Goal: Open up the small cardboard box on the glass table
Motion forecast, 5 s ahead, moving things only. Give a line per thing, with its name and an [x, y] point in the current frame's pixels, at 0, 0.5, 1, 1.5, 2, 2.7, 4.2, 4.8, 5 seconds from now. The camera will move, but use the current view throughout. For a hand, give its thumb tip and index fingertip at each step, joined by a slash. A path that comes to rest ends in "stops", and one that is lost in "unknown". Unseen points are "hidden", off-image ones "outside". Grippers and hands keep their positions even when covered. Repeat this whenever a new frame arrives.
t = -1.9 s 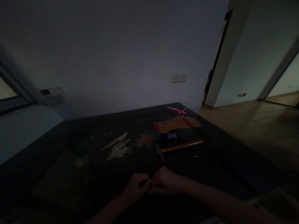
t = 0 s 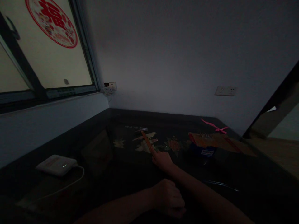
small blue box with brown cardboard top: [208, 145] [208, 145] [209, 143] [204, 144] [182, 154] [178, 156] stops
left hand: [185, 214]/[176, 208] [180, 199]/[175, 202] [198, 141]/[200, 137] [198, 140]/[196, 137] [170, 149]/[171, 146] [171, 147]/[172, 146] unknown
right hand: [154, 158]/[151, 148] [163, 159]/[163, 150] [220, 148]/[224, 140] [212, 147]/[214, 139] [186, 165]/[191, 149] [183, 150]/[182, 146] [180, 152]/[180, 147] stops

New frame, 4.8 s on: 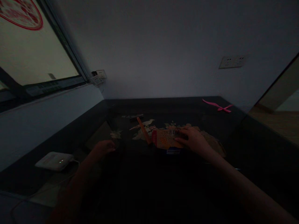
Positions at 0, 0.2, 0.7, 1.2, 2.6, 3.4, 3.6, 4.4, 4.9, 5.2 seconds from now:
thin metal nail: hidden hidden hidden hidden hidden hidden hidden hidden [144, 123] [115, 150]
left hand: [114, 149]/[115, 148] [115, 149]/[114, 147] [133, 137]/[134, 132] [171, 133]/[172, 133] [115, 154]/[117, 153] [122, 145]/[127, 143] [157, 134]/[161, 131] [175, 131]/[175, 131] [144, 124]/[143, 124] [114, 146]/[113, 147]

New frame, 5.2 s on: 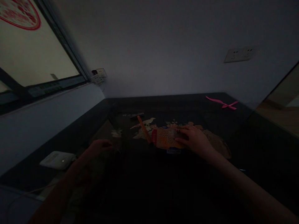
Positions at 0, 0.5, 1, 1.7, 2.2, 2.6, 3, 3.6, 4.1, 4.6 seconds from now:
thin metal nail: hidden hidden hidden hidden [151, 119] [117, 149] [113, 148] hidden hidden hidden
left hand: [114, 146]/[113, 147] [112, 147]/[111, 147] [152, 130]/[153, 130] [181, 131]/[181, 131] [151, 123]/[149, 120] [114, 149]/[112, 149] [113, 148]/[112, 150] [124, 163]/[129, 150] [116, 161]/[123, 162] [120, 152]/[124, 145]

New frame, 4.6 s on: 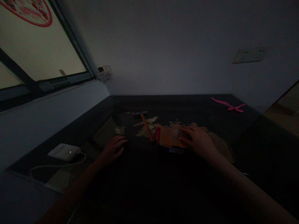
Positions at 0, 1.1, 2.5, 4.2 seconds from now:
small blue box with brown cardboard top: [176, 139] [176, 139] [159, 120] [131, 122]
left hand: [122, 149]/[127, 142] [118, 157]/[123, 148] [155, 129]/[164, 109] [143, 122]/[143, 112]
right hand: [180, 137]/[181, 129] [180, 137]/[181, 128] [188, 180]/[182, 183] [189, 170]/[183, 166]

